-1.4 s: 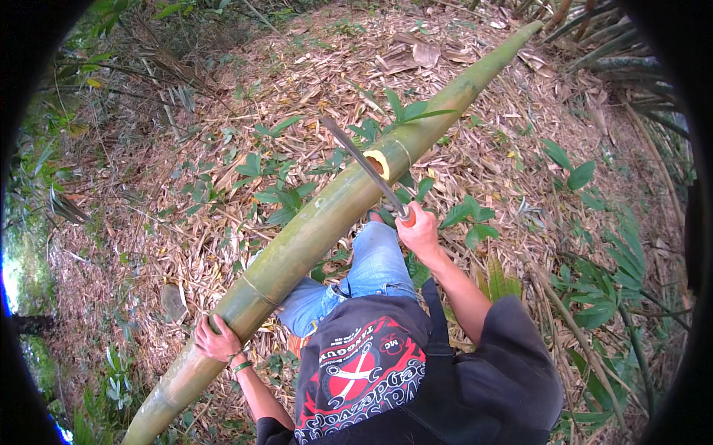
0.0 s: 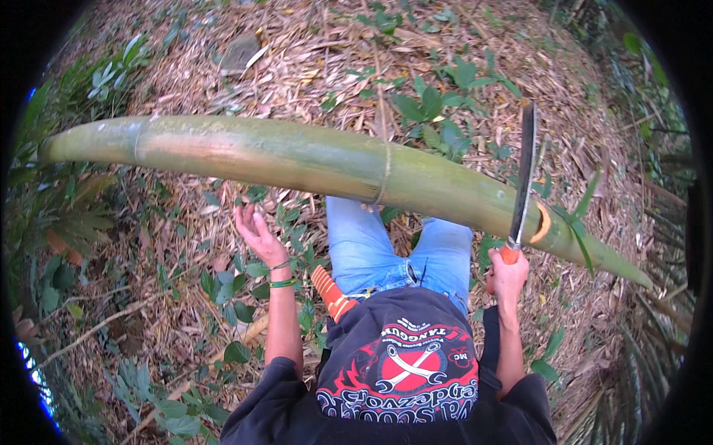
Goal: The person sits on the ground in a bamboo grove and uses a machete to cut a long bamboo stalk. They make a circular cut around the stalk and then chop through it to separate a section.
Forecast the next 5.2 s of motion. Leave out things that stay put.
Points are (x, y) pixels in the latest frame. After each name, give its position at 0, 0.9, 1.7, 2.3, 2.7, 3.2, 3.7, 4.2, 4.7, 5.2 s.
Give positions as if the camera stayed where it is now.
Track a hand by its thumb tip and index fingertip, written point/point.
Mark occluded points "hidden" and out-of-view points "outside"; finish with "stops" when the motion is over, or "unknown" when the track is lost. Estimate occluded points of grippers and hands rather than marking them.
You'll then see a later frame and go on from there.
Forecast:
machete with orange handle: (524, 187) (524, 176) (532, 179) (525, 174) (537, 180) (536, 208) (532, 205) (527, 198) (523, 197) (519, 186)
left hand: (256, 215)/(238, 207) (148, 194)/(159, 186) (210, 153)/(218, 154) (213, 150)/(218, 149) (225, 151)/(228, 147) (248, 177)/(247, 169) (297, 227)/(285, 207) (327, 263)/(328, 260) (320, 298)/(323, 283) (302, 253)/(298, 246)
right hand: (494, 249)/(500, 254) (482, 230)/(488, 240) (499, 217)/(496, 236) (488, 205)/(490, 223) (491, 208)/(492, 220) (489, 218)/(481, 229) (487, 212)/(481, 222) (493, 206)/(489, 215) (487, 204)/(486, 212) (478, 203)/(473, 215)

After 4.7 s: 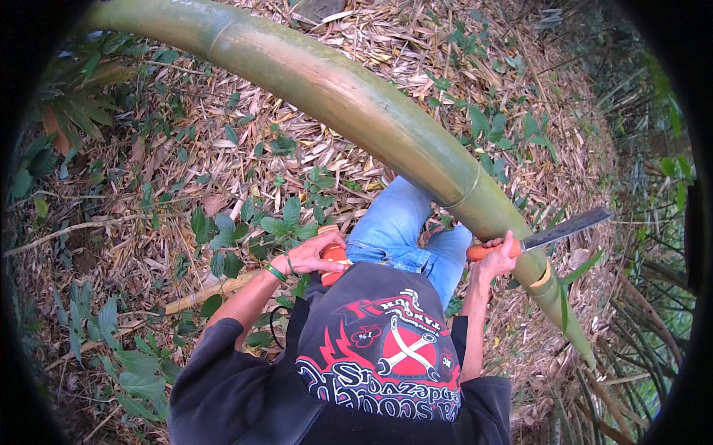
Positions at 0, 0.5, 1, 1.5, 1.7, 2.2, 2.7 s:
machete with orange handle: (540, 237) (540, 228) (540, 236) (505, 299) (483, 312) (507, 297) (526, 284)
left hand: (340, 264)/(342, 251) (338, 215)/(333, 207) (339, 158)/(348, 137) (379, 118)/(390, 100) (393, 121)/(405, 102) (403, 126)/(415, 107) (406, 126)/(420, 108)
right hand: (511, 232)/(507, 238) (504, 228)/(496, 237) (499, 234)/(492, 239) (483, 261)/(478, 262) (469, 281)/(462, 279) (481, 280)/(474, 281) (490, 276)/(485, 278)

